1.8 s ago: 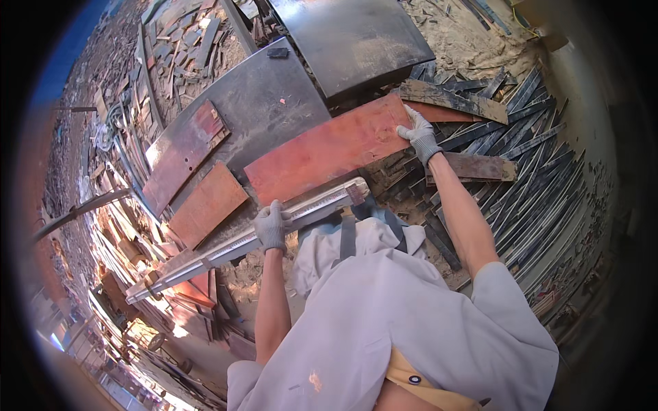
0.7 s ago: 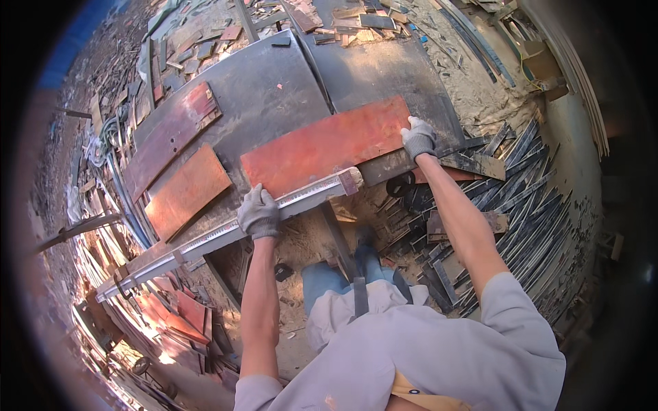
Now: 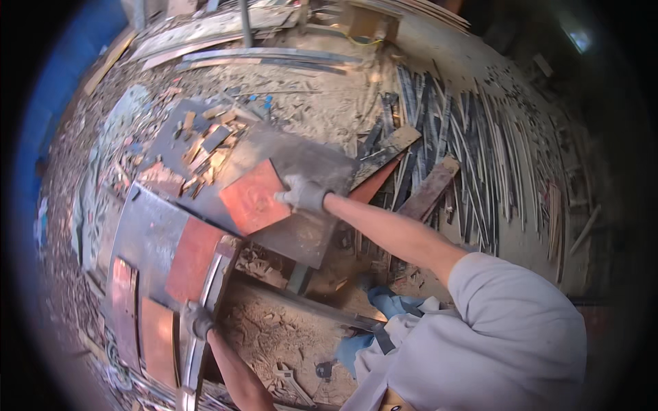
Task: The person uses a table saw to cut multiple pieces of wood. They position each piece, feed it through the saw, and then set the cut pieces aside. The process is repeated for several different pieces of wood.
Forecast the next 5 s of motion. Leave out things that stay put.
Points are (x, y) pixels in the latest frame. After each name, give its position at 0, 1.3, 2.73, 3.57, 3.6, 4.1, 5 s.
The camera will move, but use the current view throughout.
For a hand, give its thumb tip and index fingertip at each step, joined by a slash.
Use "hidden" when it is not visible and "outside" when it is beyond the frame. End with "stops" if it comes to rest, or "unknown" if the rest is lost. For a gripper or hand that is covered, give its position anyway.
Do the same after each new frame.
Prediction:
red plywood board: (193, 259) outside (183, 368) stops
purple plywood board: (124, 311) (124, 311) (356, 316) (244, 266) (241, 263) (194, 260) (350, 340)
sliding saw table with fence: (152, 252) (266, 354) (269, 348) (177, 292) (174, 289) (143, 265) (259, 349)
left hand: (189, 301)/(189, 303) outside (348, 367)/(333, 370) (231, 335)/(226, 332) (225, 332)/(220, 329) (190, 300)/(186, 298) (356, 370)/(336, 381)
right hand: (276, 198)/(283, 197) (320, 364)/(319, 355) (385, 242)/(381, 231) (284, 196)/(281, 186) (278, 194)/(276, 184) (280, 199)/(282, 193) (364, 302)/(367, 285)

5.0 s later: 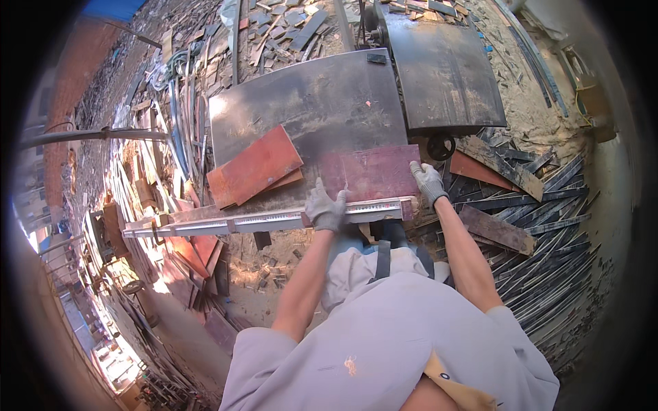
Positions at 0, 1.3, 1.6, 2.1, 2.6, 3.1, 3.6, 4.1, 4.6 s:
red plywood board: (259, 164) (314, 179) (306, 175) hidden hidden hidden hidden hidden hidden
purple plywood board: (370, 173) (274, 206) (276, 207) (326, 204) (332, 179) (339, 182) (374, 174) (375, 157) (371, 153)
orange plywood board: (221, 189) (219, 207) (228, 206) hidden hidden hidden hidden hidden hidden
sliding saw table with fence: (303, 118) (325, 148) stops
left hand: (342, 193)/(320, 182) (252, 212)/(239, 203) (253, 210)/(249, 201) (280, 198)/(272, 178) (287, 182)/(279, 166) (308, 178)/(295, 161) (378, 189)/(359, 118) (366, 162)/(358, 152) (363, 165)/(359, 153)
right hand: (413, 165)/(426, 166) (323, 207)/(340, 185) (314, 198)/(334, 183) (375, 196)/(384, 166) (373, 184)/(383, 164) (369, 195)/(400, 169) (385, 176)/(393, 156) (386, 174)/(395, 148) (378, 177)/(386, 157)

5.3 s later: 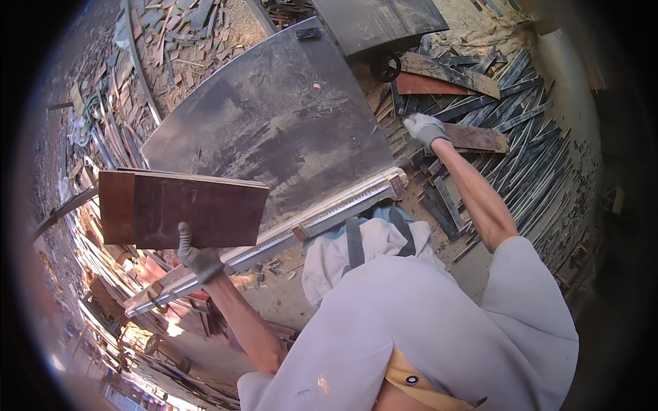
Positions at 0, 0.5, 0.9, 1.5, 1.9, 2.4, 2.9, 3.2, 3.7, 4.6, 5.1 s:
purple plywood board: (195, 211) (336, 149) (371, 157) (371, 159) (368, 154) (373, 138) (368, 126) (360, 114) (339, 88) (293, 11) outside
sliding saw table with fence: (272, 134) (272, 134) (272, 134) (272, 134) (272, 134) (272, 134) (272, 134) (272, 134) (236, 73) (205, 13) (203, 4)
left hand: (181, 224)/(182, 217) (312, 157)/(320, 154) (362, 159)/(347, 137) (362, 159)/(352, 137) (359, 154)/(351, 130) (356, 138)/(349, 115) (349, 126)/(342, 105) (344, 112)/(336, 88) (348, 143)/(337, 107) (287, 55)/(283, 27) (274, 38)/(273, 11)
right hand: (399, 120)/(411, 127) (380, 144)/(380, 130) (404, 145)/(401, 129) (404, 148)/(409, 131) (402, 144)/(405, 128) (410, 109)/(415, 85) (401, 96)/(402, 82) (402, 120)/(404, 98) (385, 88)/(387, 76) (358, 18)/(339, 2) outside

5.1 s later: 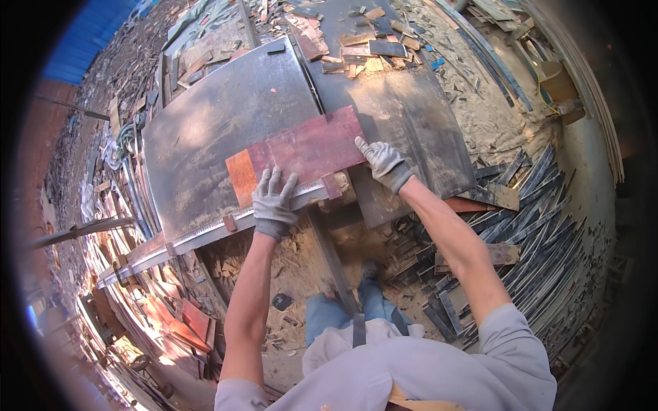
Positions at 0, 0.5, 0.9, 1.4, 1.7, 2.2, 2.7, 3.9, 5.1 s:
purple plywood board: (306, 149) (302, 136) (298, 125) (293, 118) (279, 108) (288, 118) (362, 222) (349, 292) (344, 218)
sliding saw table with fence: (226, 125) (221, 118) (220, 109) (215, 105) (207, 97) (221, 104) (319, 148) (268, 265) (244, 195)
stack of cut plywood blocks: hidden hidden hidden hidden (334, 95) (382, 164) (511, 298) hidden hidden
left hand: (295, 206)/(295, 175) (290, 192)/(290, 161) (288, 181)/(286, 149) (285, 173)/(281, 140) (278, 157)/(275, 126) (288, 168)/(284, 135) (366, 276)/(372, 259) (357, 329)/(354, 314) (343, 271)/(342, 247)
right hand: (373, 158)/(358, 138) (368, 146)/(352, 125) (365, 136)/(349, 114) (359, 128)/(346, 106) (350, 113)/(349, 99) (398, 180)/(390, 175) (520, 298)/(514, 296) (384, 302)/(390, 278) (397, 228)/(384, 210)

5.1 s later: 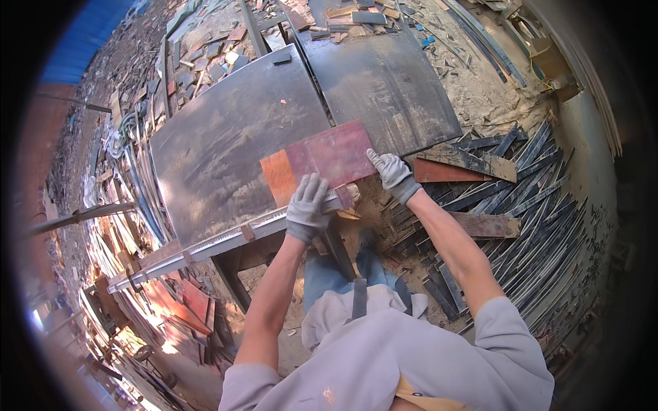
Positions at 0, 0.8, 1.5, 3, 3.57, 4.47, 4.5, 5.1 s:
purple plywood board: (329, 156) (304, 93) (298, 78) (315, 126) (340, 218) (367, 217) (367, 215) (355, 180)
sliding saw table with fence: (236, 139) (222, 87) (218, 77) (260, 86) (255, 191) (260, 202) (260, 202) (247, 162)
left hand: (330, 210)/(327, 181) (302, 141)/(299, 109) (295, 123)/(291, 92) (317, 164)/(316, 132) (351, 263)/(350, 239) (363, 266)/(357, 240) (363, 265)/(357, 239) (349, 231)/(343, 202)
right hand: (383, 169)/(367, 148) (358, 104)/(340, 85) (350, 87)/(334, 70) (570, 251)/(558, 248) (372, 226)/(379, 207) (386, 226)/(390, 204) (386, 226)/(391, 204) (391, 194)/(377, 175)

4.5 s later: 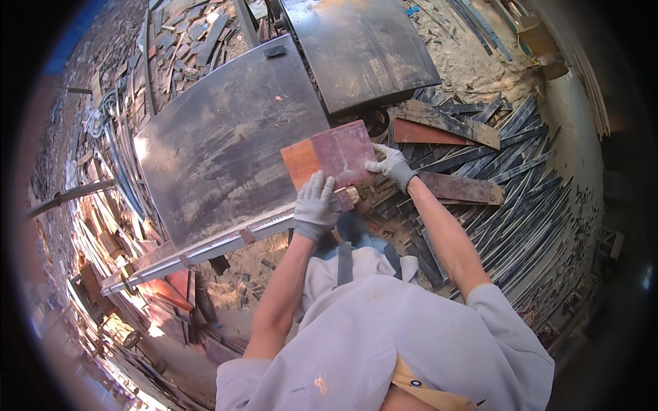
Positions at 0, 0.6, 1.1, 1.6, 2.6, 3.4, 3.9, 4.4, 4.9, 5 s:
purple plywood board: (342, 154) (329, 117) (305, 63) (294, 39) (285, 17) (273, 7) (324, 74) (332, 159) (345, 169) (351, 169)
sliding saw table with fence: (231, 139) (220, 100) (207, 57) (203, 36) (199, 24) (201, 16) (261, 40) (238, 142) (237, 147) (237, 147)
stack of cut plywood blocks: hidden hidden hidden hidden hidden (324, 27) (581, 202) hidden hidden hidden
left hand: (340, 207)/(332, 176) (323, 169)/(317, 137) (298, 109)/(291, 77) (287, 82)/(281, 51) (278, 54)/(270, 29) (274, 41)/(268, 18) (327, 121)/(323, 88) (342, 216)/(335, 183) (316, 202)/(287, 185) (316, 198)/(288, 184)
right hand: (363, 166)/(368, 146) (367, 133)/(353, 112) (344, 76)/(330, 61) (334, 53)/(319, 36) (322, 31)/(307, 16) (336, 26)/(327, 31) (588, 216)/(579, 210) (337, 182)/(356, 168) (349, 187)/(369, 184) (357, 181)/(370, 181)

